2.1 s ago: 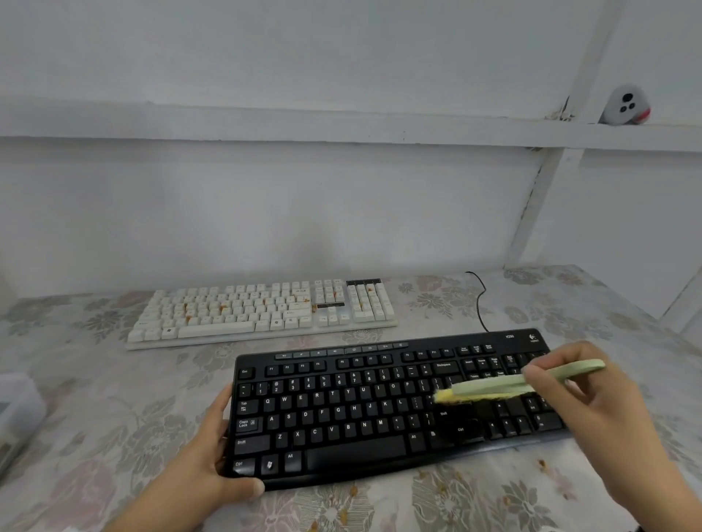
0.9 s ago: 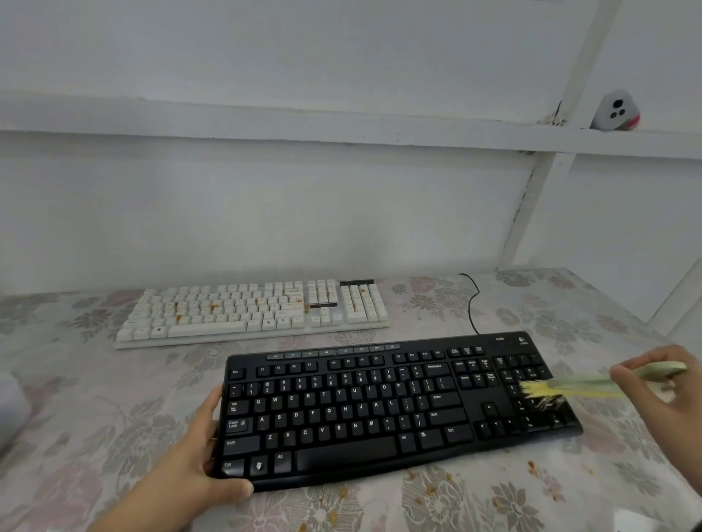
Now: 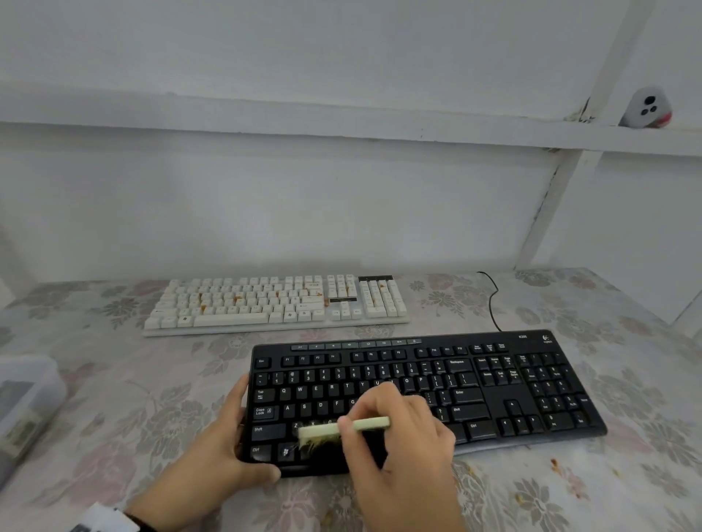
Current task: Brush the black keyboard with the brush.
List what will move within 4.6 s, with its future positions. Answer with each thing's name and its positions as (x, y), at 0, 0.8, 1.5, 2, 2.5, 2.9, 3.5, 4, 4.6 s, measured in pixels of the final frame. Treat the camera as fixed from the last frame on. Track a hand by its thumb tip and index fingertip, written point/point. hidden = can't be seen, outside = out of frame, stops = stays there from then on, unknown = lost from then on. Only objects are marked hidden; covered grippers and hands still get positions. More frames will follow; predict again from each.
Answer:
green hand brush with yellow bristles: (335, 430) (343, 431) (413, 433) (478, 421) (489, 414) (530, 400) (608, 398) (502, 415) (386, 457)
right hand: (329, 434)/(345, 428) (353, 438)/(358, 412) (429, 433)/(434, 416) (484, 414)/(497, 412) (506, 412)/(524, 422) (562, 391)/(572, 395) (649, 377)/(641, 373) (506, 415)/(529, 415) (392, 470)/(403, 455)

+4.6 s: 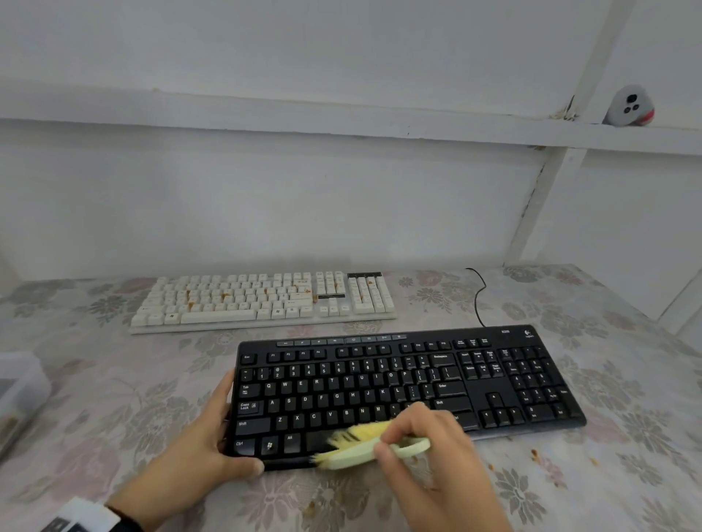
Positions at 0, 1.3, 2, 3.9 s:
green hand brush with yellow bristles: (364, 448) (516, 425) (536, 425) hidden
left hand: (263, 477)/(253, 364) (265, 478)/(253, 367) (262, 485)/(253, 364) (272, 481)/(253, 381)
right hand: (369, 460)/(381, 446) (530, 419)/(549, 420) (571, 424)/(577, 408) unknown

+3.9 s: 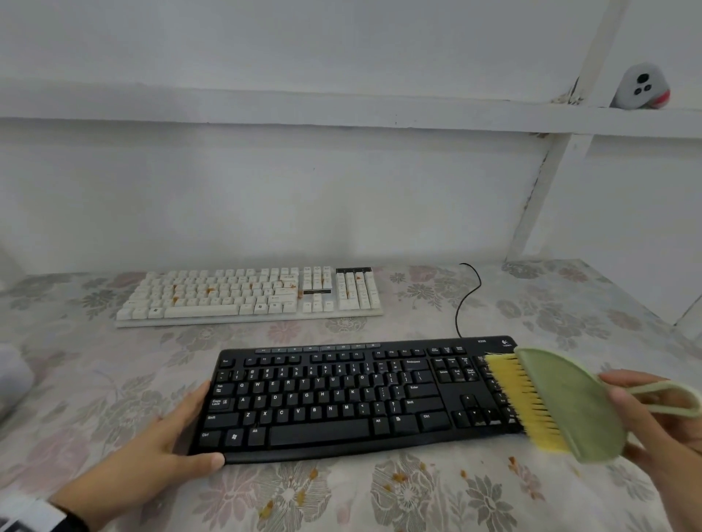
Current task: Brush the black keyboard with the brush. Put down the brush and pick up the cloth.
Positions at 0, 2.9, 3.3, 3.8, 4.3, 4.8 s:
grey cloth: hidden (72, 446) hidden hidden hidden (328, 380)
black keyboard: (371, 397) (385, 392) stops

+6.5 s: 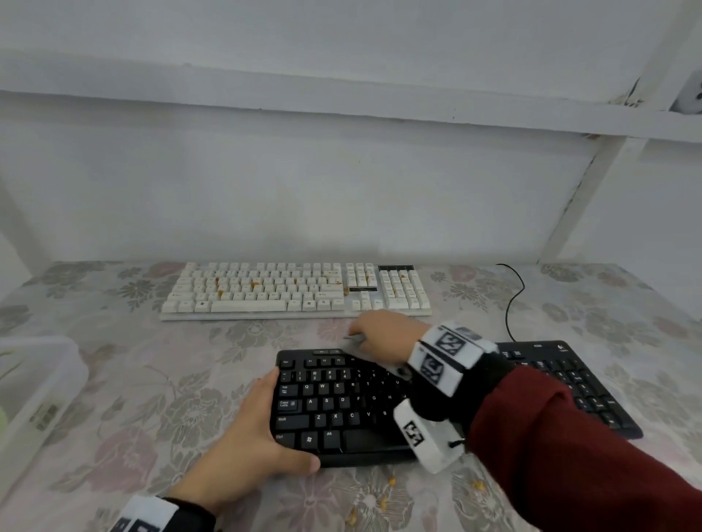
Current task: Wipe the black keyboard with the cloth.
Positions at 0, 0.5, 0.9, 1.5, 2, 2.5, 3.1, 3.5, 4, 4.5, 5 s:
grey cloth: (358, 348) (501, 336) (301, 345) (442, 345) (524, 340) (533, 338) (289, 351) (364, 353) (359, 347) (380, 354) (306, 349)
right hand: (342, 344)/(351, 342) (496, 331)/(498, 335) (297, 338)/(306, 350) (434, 342)/(431, 347) (526, 332)/(519, 335) (541, 333)/(529, 334) (300, 346)/(298, 351) (372, 347)/(366, 348) (350, 340)/(368, 350) (387, 349)/(384, 348) (312, 345)/(322, 355)

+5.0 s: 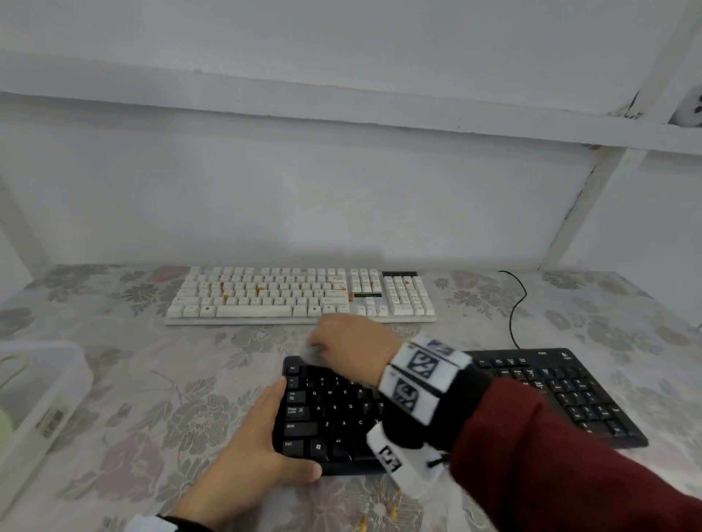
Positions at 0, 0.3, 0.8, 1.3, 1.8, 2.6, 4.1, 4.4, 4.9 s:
grey cloth: (314, 355) (361, 359) (357, 353) (334, 372) (394, 358) (404, 372) (446, 372) (523, 367) (471, 358)
left hand: (326, 482)/(330, 389) (326, 483)/(322, 381) (323, 487)/(329, 389) (320, 483)/(317, 386) (320, 476)/(316, 390) (318, 483)/(316, 387) (326, 505)/(302, 381) stops
right hand: (320, 351)/(329, 362) (365, 353)/(372, 361) (349, 349)/(367, 359) (348, 372)/(347, 380) (392, 350)/(407, 363) (401, 360)/(416, 374) (439, 364)/(441, 369) (513, 356)/(531, 372) (466, 347)/(463, 354)

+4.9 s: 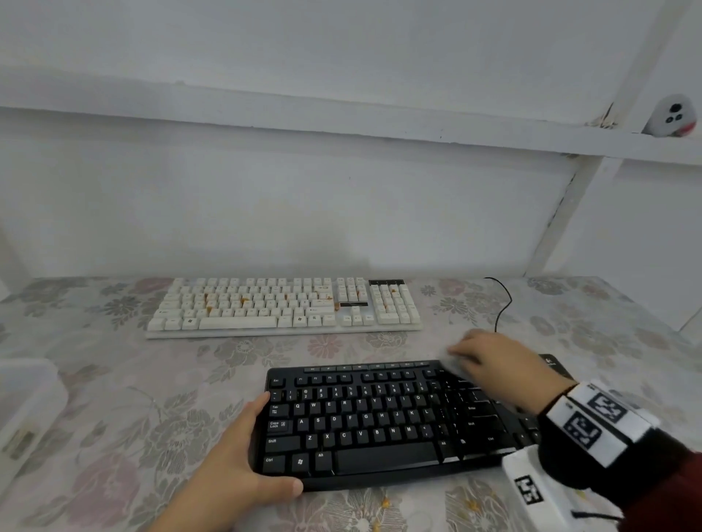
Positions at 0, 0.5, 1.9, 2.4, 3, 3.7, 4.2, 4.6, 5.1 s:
grey cloth: (455, 366) (544, 369) (311, 392) (346, 399) (274, 405) (459, 386) (405, 393) (461, 386) (503, 390)
left hand: (304, 521)/(284, 391) (303, 526)/(284, 392) (294, 494)/(286, 400) (303, 488)/(280, 387) (297, 483)/(285, 396) (301, 508)/(286, 396) (298, 510)/(285, 395) (303, 506)/(282, 394) (303, 525)/(285, 399)
right hand: (451, 355)/(448, 362) (535, 358)/(551, 375) (319, 383)/(332, 394) (366, 403)/(357, 409) (285, 395)/(289, 397) (460, 374)/(471, 387) (408, 392)/(407, 397) (455, 374)/(482, 393) (496, 382)/(496, 390)

